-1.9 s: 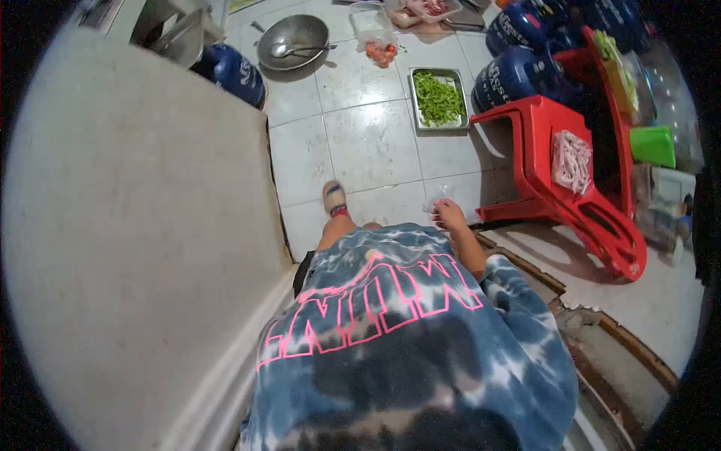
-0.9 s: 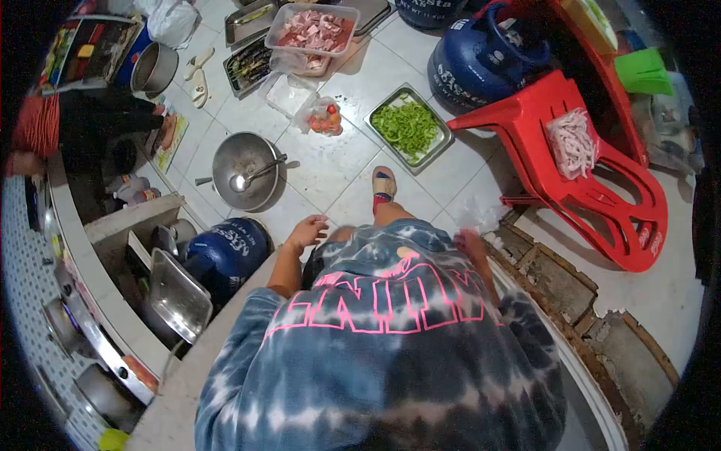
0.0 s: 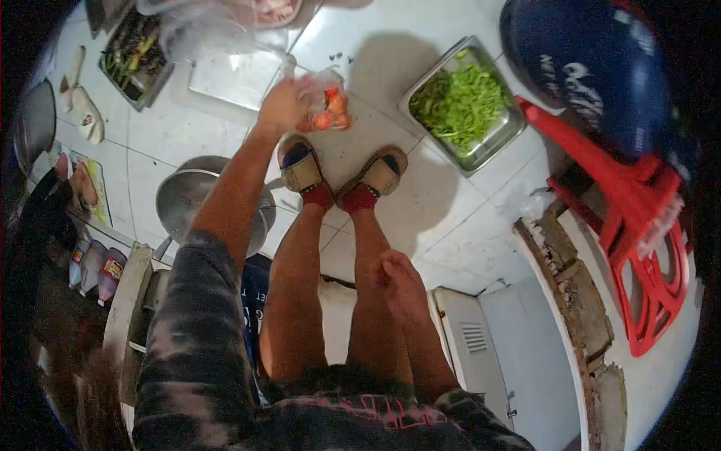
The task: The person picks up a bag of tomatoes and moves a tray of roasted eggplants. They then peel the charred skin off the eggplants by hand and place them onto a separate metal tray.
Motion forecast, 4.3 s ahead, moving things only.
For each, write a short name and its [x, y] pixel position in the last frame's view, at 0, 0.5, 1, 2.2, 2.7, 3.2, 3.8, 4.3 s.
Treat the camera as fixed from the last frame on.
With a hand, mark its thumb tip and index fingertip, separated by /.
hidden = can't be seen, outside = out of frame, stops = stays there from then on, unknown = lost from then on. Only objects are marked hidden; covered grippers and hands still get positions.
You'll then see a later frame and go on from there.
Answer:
clear plastic bag of tomatoes: [327, 108] [322, 104] [325, 104] outside outside stops
metal tray of roasted eggplants: [135, 56] [135, 56] [135, 56] [135, 56] [135, 56] [135, 56] [154, 51] [128, 55]
left hand: [308, 94]/[311, 84] [318, 116]/[316, 103] [308, 126]/[317, 115] [236, 145]/[236, 141] [224, 162]/[231, 160] [141, 128]/[146, 127] [137, 93]/[139, 91] [123, 106]/[124, 105]
right hand: [388, 264]/[384, 258] [357, 225]/[354, 221] [374, 221]/[370, 216] [465, 5]/[473, 7] outside [285, 8]/[285, 12] [146, 89]/[156, 90] [225, 85]/[232, 84]

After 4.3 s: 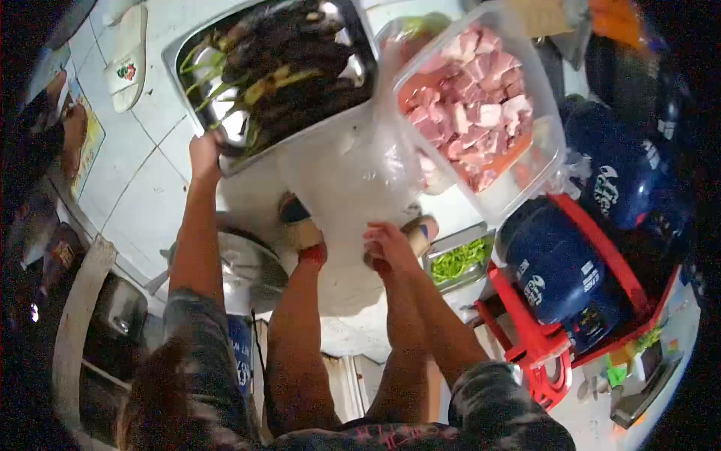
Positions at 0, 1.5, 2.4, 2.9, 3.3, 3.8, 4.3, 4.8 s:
metal tray of roasted eggplants: [274, 73] [413, 345] [504, 387] [484, 376] [479, 360] [468, 339] [219, 259] [34, 178]
roasted eggplant with a yellow patch: [276, 82] [407, 388] [496, 412] [471, 406] [469, 395] [458, 378] [204, 336] hidden
left hand: [217, 128]/[221, 132] [289, 407]/[288, 390] [430, 416]/[417, 408] [362, 393]/[363, 380] [374, 415]/[355, 399] [344, 390]/[347, 382] [103, 299]/[112, 285] unknown
right hand: [375, 231]/[369, 223] [494, 319]/[473, 306] [528, 380]/[513, 366] [510, 374]/[497, 369] [507, 355]/[490, 356] [532, 334]/[517, 327] [465, 272]/[438, 257] unknown

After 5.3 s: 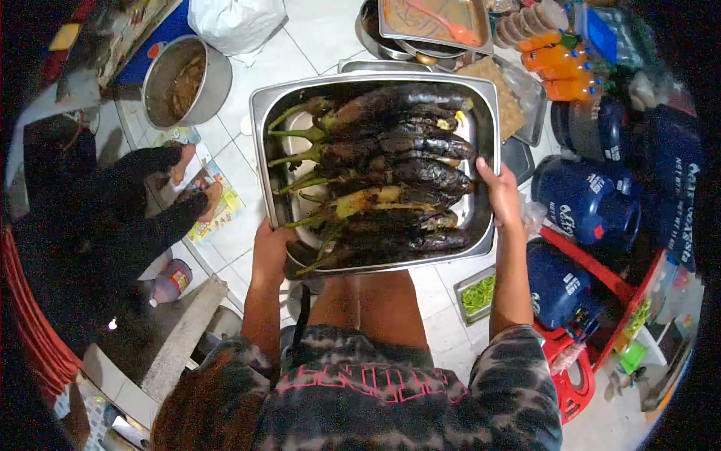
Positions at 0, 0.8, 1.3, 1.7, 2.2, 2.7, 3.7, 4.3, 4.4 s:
metal tray of roasted eggplants: [375, 175] [399, 150] [333, 155] [335, 189] [357, 202] [379, 212] stops
roasted eggplant with a yellow patch: [377, 200] [393, 163] [325, 158] [331, 192] [354, 204] [373, 214] [374, 216] [378, 211] [385, 213]
left hand: [293, 231]/[294, 213] [312, 132]/[320, 127] [272, 118]/[280, 116] [293, 155]/[298, 152] [327, 167]/[332, 165] [355, 181]/[364, 177] [370, 196]/[376, 190] [378, 202]/[377, 200] [385, 210]/[387, 211]
right hand: [479, 160]/[472, 165] [465, 197]/[464, 194] [376, 201]/[375, 200] [365, 224]/[365, 221] [376, 236]/[376, 234] [388, 246]/[389, 245] [408, 253]/[409, 250] [382, 218]/[388, 211] [382, 220]/[388, 212]

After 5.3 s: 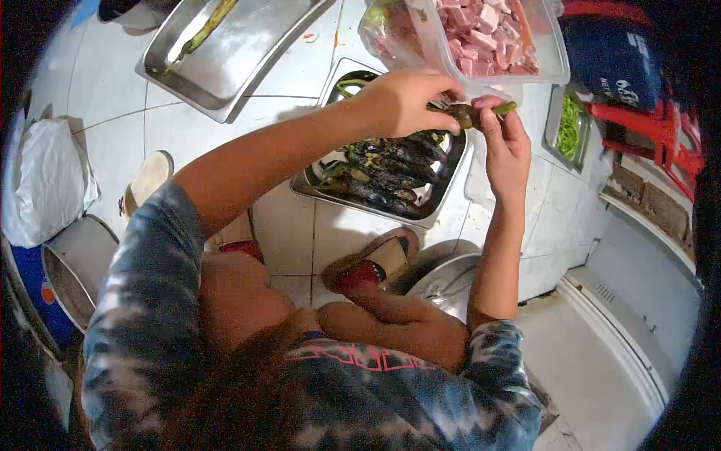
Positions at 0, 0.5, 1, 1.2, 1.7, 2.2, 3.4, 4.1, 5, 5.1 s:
roasted eggplant with a yellow patch: [453, 114] [462, 115] [481, 119] [483, 126] [483, 126] [509, 135] [540, 137] [537, 168] [544, 178] [552, 182]
left hand: [455, 129]/[455, 95] [450, 130]/[455, 95] [458, 131]/[464, 105] [458, 131]/[465, 112] [450, 111]/[450, 97] [404, 113]/[400, 104] [463, 153]/[487, 101] [494, 201]/[510, 147] [491, 162]/[491, 158] [474, 157]/[475, 155]
right hand: [485, 110]/[477, 105] [523, 115]/[513, 109] [570, 135]/[545, 117] [572, 141]/[548, 120] [571, 167]/[549, 140] [619, 199]/[602, 168] [650, 181]/[631, 177] [660, 168]/[640, 187] [646, 208]/[624, 205] [647, 220]/[627, 213]

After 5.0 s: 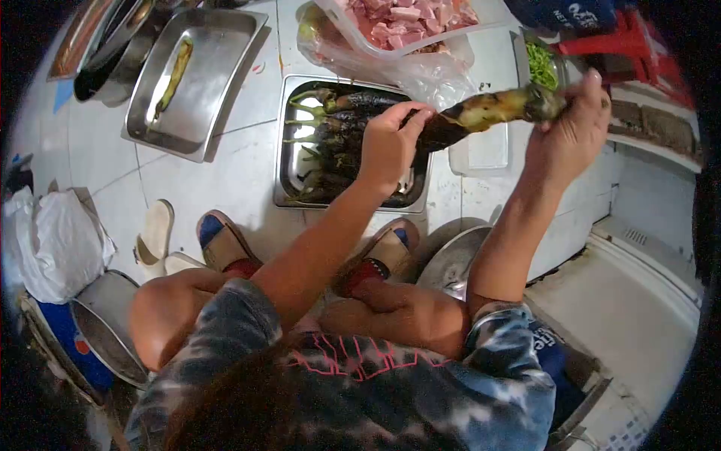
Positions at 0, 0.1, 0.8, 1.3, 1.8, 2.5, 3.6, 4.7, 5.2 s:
roasted eggplant with a yellow patch: [490, 112] [499, 113] [498, 117] [492, 116] [501, 131] [464, 89] [462, 82] [456, 71] [454, 72]
left hand: [424, 116]/[428, 114] [414, 120]/[418, 118] [427, 121]/[427, 97] [497, 143]/[489, 104] [497, 167]/[496, 119] [474, 114]/[453, 71] [433, 92]/[426, 83] [431, 90]/[427, 70] [419, 90]/[415, 71]
right hand: [603, 80]/[578, 93] [613, 96]/[588, 102] [613, 97]/[586, 105] [586, 95]/[553, 81] [496, 130]/[513, 104] [509, 67]/[456, 50] [482, 71]/[463, 61] [467, 65]/[446, 50] [449, 70]/[439, 53]

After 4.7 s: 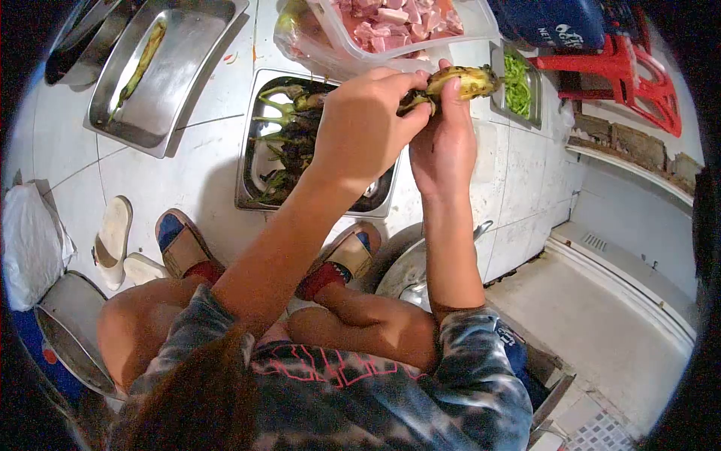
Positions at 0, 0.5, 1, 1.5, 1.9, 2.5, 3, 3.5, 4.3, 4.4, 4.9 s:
roasted eggplant with a yellow patch: [448, 87] [446, 87] [449, 82] [441, 81] [434, 81] [439, 99] [441, 85] [436, 90] [470, 103] [471, 104] [456, 94]
left hand: [422, 105]/[419, 82] [407, 102]/[405, 82] [423, 107]/[425, 86] [406, 100]/[401, 79] [400, 97]/[394, 76] [396, 99]/[390, 88] [410, 106]/[408, 86] [405, 102]/[401, 88] [374, 110]/[377, 106] [368, 113]/[370, 110] [371, 129]/[377, 119]
right hand: [461, 83]/[439, 63] [442, 86]/[431, 65] [462, 80]/[435, 61] [436, 82]/[426, 61] [435, 82]/[414, 62] [487, 90]/[456, 64] [464, 83]/[435, 64] [463, 81]/[437, 62] [526, 104]/[513, 79] [528, 106]/[514, 82] [477, 98]/[488, 71]

